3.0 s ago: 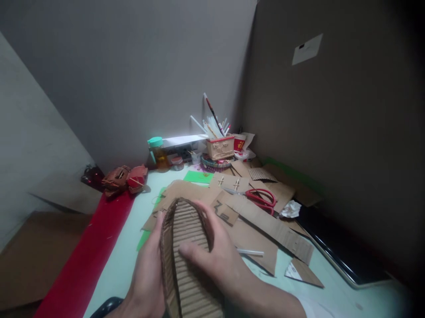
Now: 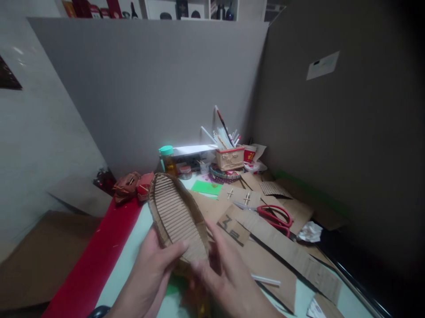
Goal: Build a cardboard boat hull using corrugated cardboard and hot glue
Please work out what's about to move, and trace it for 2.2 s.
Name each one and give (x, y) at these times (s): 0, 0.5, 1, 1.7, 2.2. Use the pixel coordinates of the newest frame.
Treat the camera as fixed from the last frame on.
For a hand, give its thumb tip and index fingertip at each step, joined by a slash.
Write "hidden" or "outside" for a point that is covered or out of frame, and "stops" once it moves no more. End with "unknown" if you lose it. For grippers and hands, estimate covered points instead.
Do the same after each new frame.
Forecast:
corrugated cardboard boat hull: (179, 221) (176, 219) (178, 218) (168, 215) (176, 221)
left hand: (189, 237)/(177, 213) (187, 232)/(175, 209) (187, 235)/(177, 211) (185, 227)/(168, 205) (192, 233)/(173, 215)

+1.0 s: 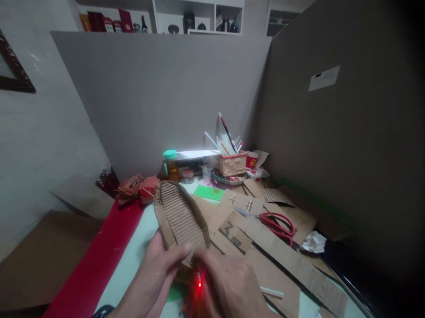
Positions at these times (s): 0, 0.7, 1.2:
corrugated cardboard boat hull: (181, 223) (171, 219) (179, 225)
left hand: (190, 240)/(180, 216) (188, 232)/(171, 209) (195, 239)/(175, 220)
right hand: (203, 270)/(195, 274) (202, 249)/(199, 239) (200, 248)/(202, 241)

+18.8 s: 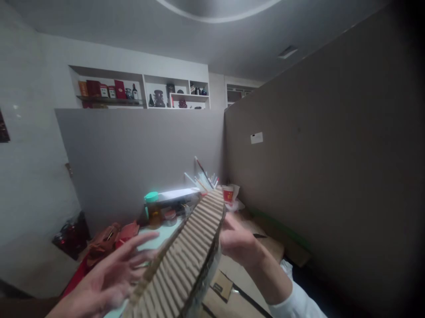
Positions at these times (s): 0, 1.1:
corrugated cardboard boat hull: (181, 265) outside
left hand: (127, 280)/(153, 234) (181, 266)/(195, 266)
right hand: (216, 245)/(198, 230) (190, 281)/(177, 261)

